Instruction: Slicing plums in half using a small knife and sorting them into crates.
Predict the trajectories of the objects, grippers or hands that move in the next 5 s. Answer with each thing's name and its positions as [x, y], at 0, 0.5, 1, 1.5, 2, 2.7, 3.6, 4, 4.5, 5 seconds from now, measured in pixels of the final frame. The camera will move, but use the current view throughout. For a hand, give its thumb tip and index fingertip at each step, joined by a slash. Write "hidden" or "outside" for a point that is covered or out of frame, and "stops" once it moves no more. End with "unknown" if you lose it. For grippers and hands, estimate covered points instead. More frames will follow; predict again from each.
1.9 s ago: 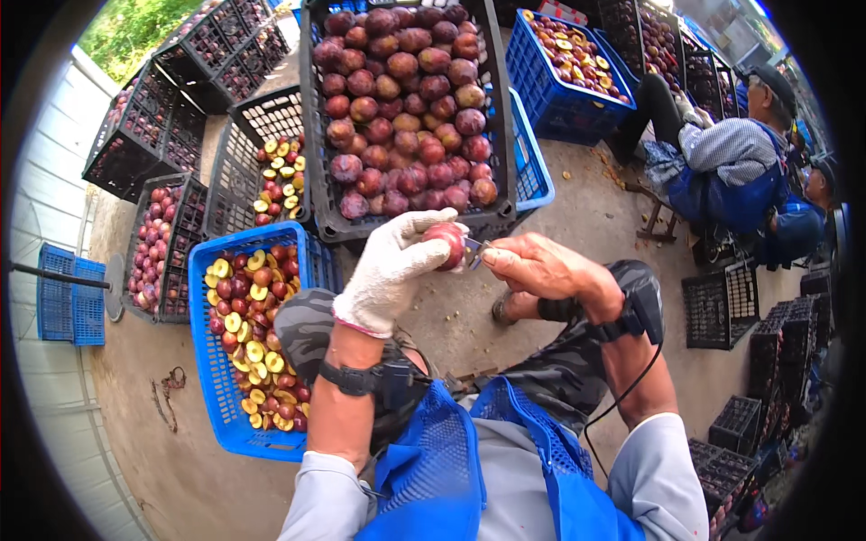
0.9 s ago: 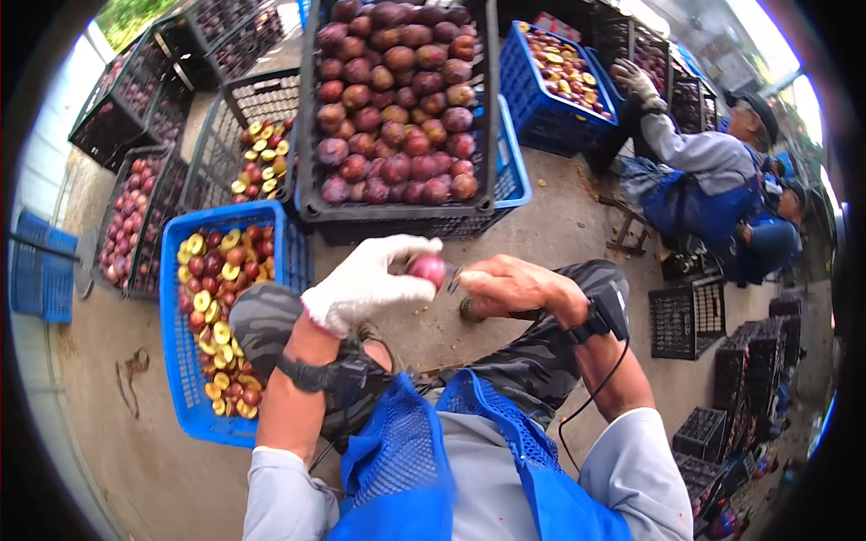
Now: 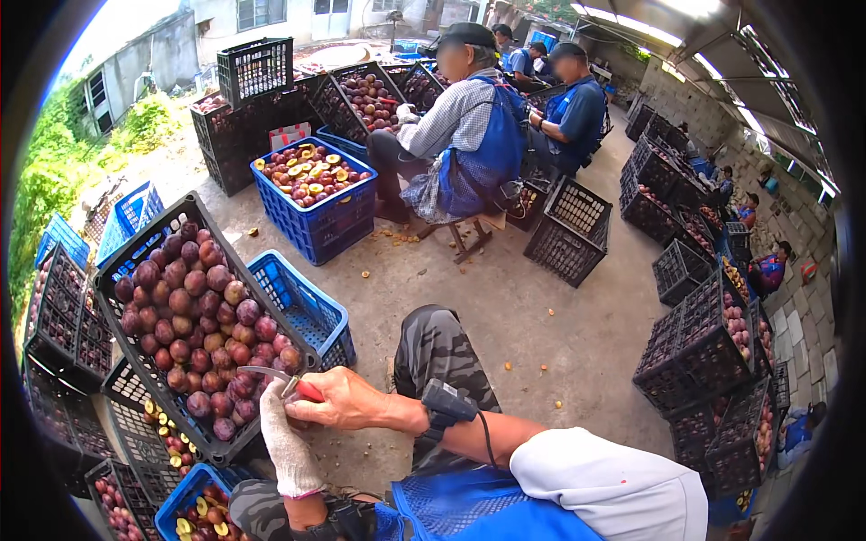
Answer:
small curved knife with red handle: [288, 384] [248, 392] [284, 326] [165, 396] [224, 339] [225, 367] [236, 404] [230, 401] [235, 410] [259, 364]
red-purple plum: [288, 402] [263, 412] [273, 407] [146, 460] hidden hidden hidden hidden hidden hidden
red-purple plum: hidden hidden hidden hidden [243, 359] [228, 425] [238, 412] [228, 412] [244, 419] [230, 419]
left hand: [265, 394]/[286, 381] [251, 411]/[261, 403] [242, 389]/[269, 385] [133, 465]/[141, 446] [161, 466]/[164, 446] [200, 415]/[217, 400] [212, 408]/[222, 391] [207, 411]/[212, 394] [214, 406]/[242, 389] [196, 416]/[215, 394]
right hand: [293, 406]/[297, 394] [250, 412]/[270, 403] [282, 342]/[281, 360] [171, 424]/[191, 434] [236, 366]/[239, 353] [231, 376]/[239, 377] [244, 416]/[253, 413] [238, 415]/[245, 409] [248, 415]/[273, 435] [267, 381]/[279, 398]

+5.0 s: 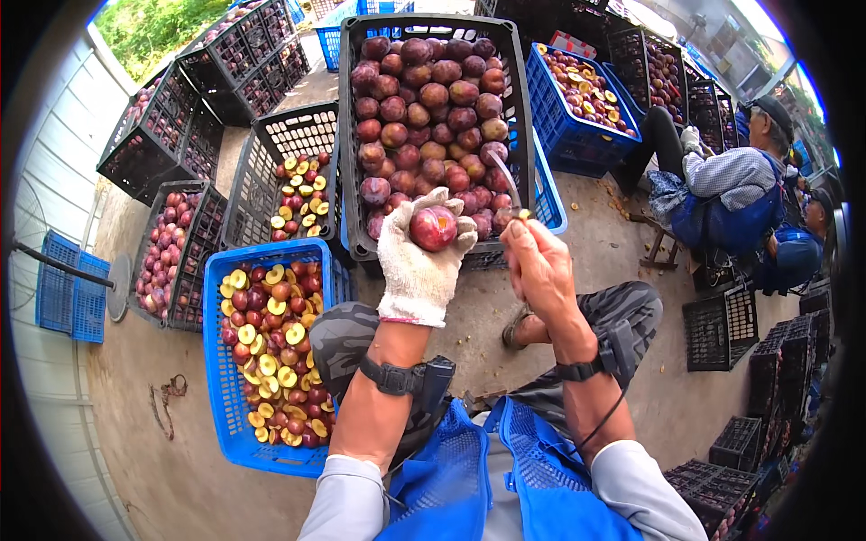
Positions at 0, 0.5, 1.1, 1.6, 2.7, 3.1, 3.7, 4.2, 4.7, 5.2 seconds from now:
small curved knife with red handle: [516, 206] [460, 245] [472, 221] [493, 242] [506, 293] [493, 302] [518, 219] [495, 184] [506, 224] [456, 212]
red-purple plum: [433, 227] [435, 225] [454, 205] [455, 236] [487, 275] [481, 312] [495, 250] [473, 225] [506, 241] [323, 160]
left hand: [396, 199]/[438, 194] [399, 196]/[438, 193] [430, 196]/[459, 195] [457, 237]/[457, 208] [495, 279]/[490, 241] [491, 333]/[498, 285] [492, 228]/[496, 220] [455, 207]/[467, 217] [490, 221]/[503, 229] [258, 169]/[302, 154]
right hand: [512, 226]/[504, 248] [460, 268]/[470, 275] [468, 240]/[463, 263] [500, 249]/[520, 282] [514, 298]/[523, 325] [506, 306]/[530, 307] [499, 234]/[496, 243] [466, 208]/[480, 218] [496, 236]/[513, 236] [440, 233]/[438, 255]

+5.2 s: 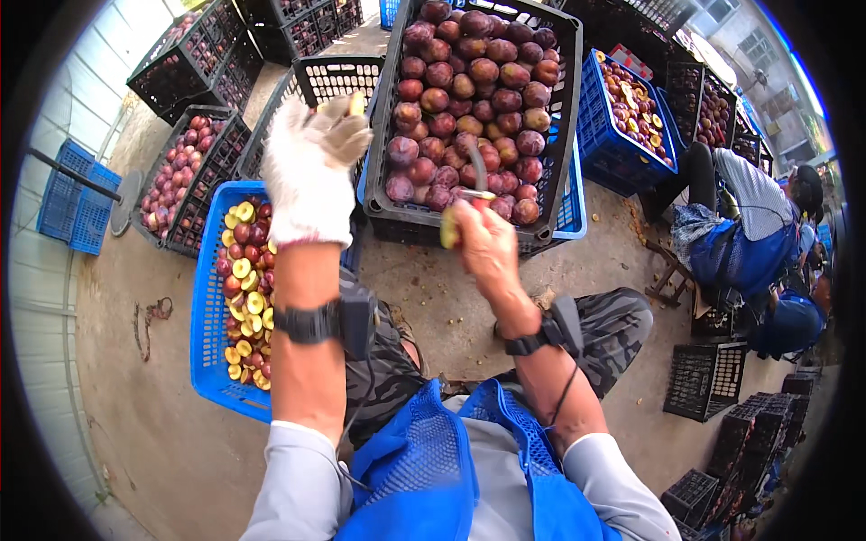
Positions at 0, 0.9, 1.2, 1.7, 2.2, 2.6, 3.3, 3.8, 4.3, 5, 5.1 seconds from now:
small curved knife with red handle: [478, 189] [493, 192] [499, 204] [546, 231] [486, 204] [472, 200] [533, 195] [466, 220] [488, 208] [524, 255] [523, 250]
red-purple plum: hidden [467, 208] [469, 215] [464, 202] [467, 210] [462, 208] [447, 198] [449, 197] [476, 187] [507, 232] [506, 227]
left hand: [287, 103]/[334, 97] [454, 176]/[478, 188] [463, 186]/[489, 199] [443, 161]/[486, 178] [452, 173]/[480, 185] [445, 173]/[477, 186] [424, 161]/[468, 176] [420, 164]/[468, 173] [460, 166]/[487, 166] [507, 244]/[510, 208] [511, 223]/[507, 190]
right hand: [457, 206]/[450, 229] [467, 224]/[486, 217] [485, 229]/[492, 228] [537, 247]/[546, 248] [485, 225]/[490, 222] [470, 219]/[480, 218] [527, 215]/[523, 230] [464, 240]/[467, 236] [488, 221]/[478, 230] [528, 259]/[516, 292] [529, 253]/[511, 284]

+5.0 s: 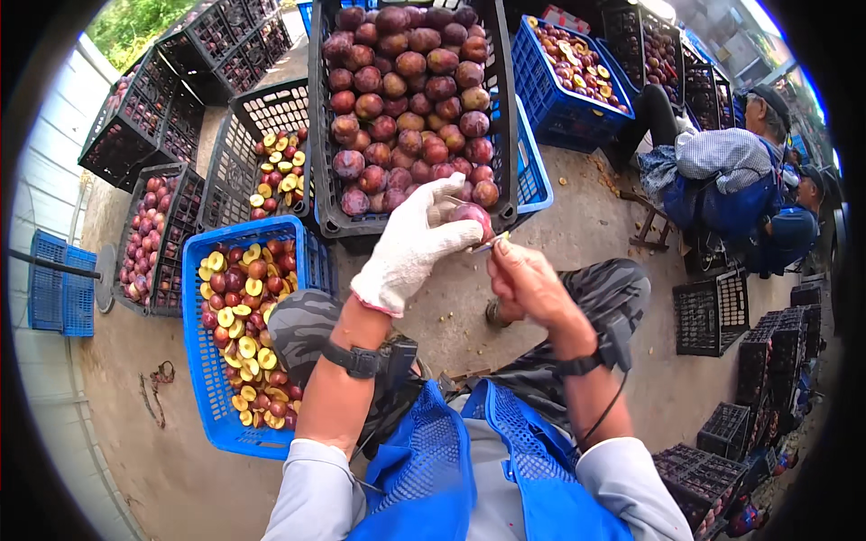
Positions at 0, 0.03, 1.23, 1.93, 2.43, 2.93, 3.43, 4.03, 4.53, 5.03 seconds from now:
small curved knife with red handle: [492, 242] [491, 237] [478, 204] [492, 175] [523, 204] [379, 59] [424, 160] [425, 189] [433, 194] [436, 191]
red-purple plum: [470, 223] [468, 218] [456, 211] [472, 199] [405, 202] [236, 157] hidden hidden hidden hidden
left hand: [471, 236]/[468, 197] [470, 214]/[461, 180] [423, 174]/[480, 180] [480, 205]/[479, 199] [380, 171]/[421, 180] [174, 286]/[167, 282] [345, 192]/[358, 189] [383, 177]/[415, 175] [392, 184]/[422, 178] [392, 173]/[425, 168]
right hand: [497, 246]/[493, 281] [497, 239]/[487, 275] [459, 235]/[481, 194] [477, 192]/[486, 204] [515, 204]/[497, 229] [368, 94]/[389, 100] [410, 197]/[426, 187] [432, 214]/[440, 213] [435, 212]/[438, 214] [433, 211]/[442, 219]

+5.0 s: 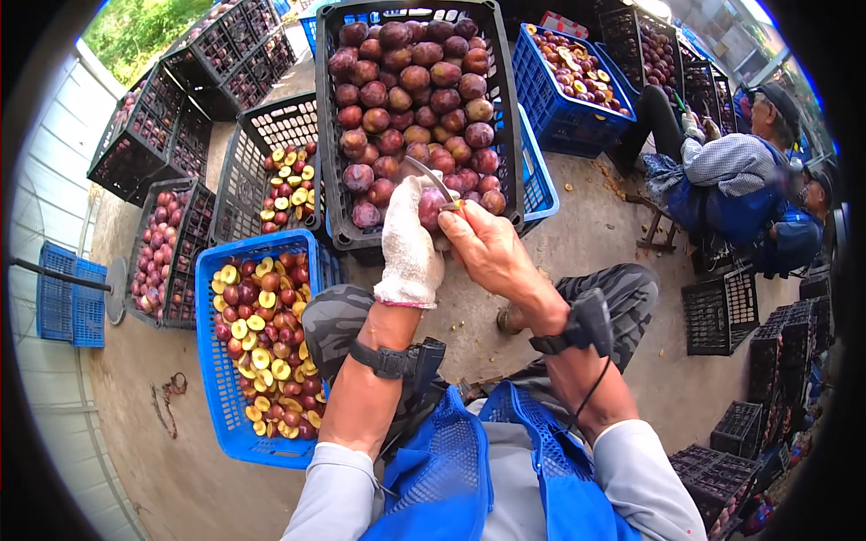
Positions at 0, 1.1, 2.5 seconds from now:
small curved knife with red handle: [445, 199] [449, 224] [487, 265]
red-purple plum: [433, 207] [434, 206] [469, 244]
left hand: [402, 183]/[433, 177] [395, 182]/[437, 178] [478, 250]/[468, 213]
right hand: [443, 219]/[452, 226] [451, 244]/[459, 249] [499, 265]/[496, 297]

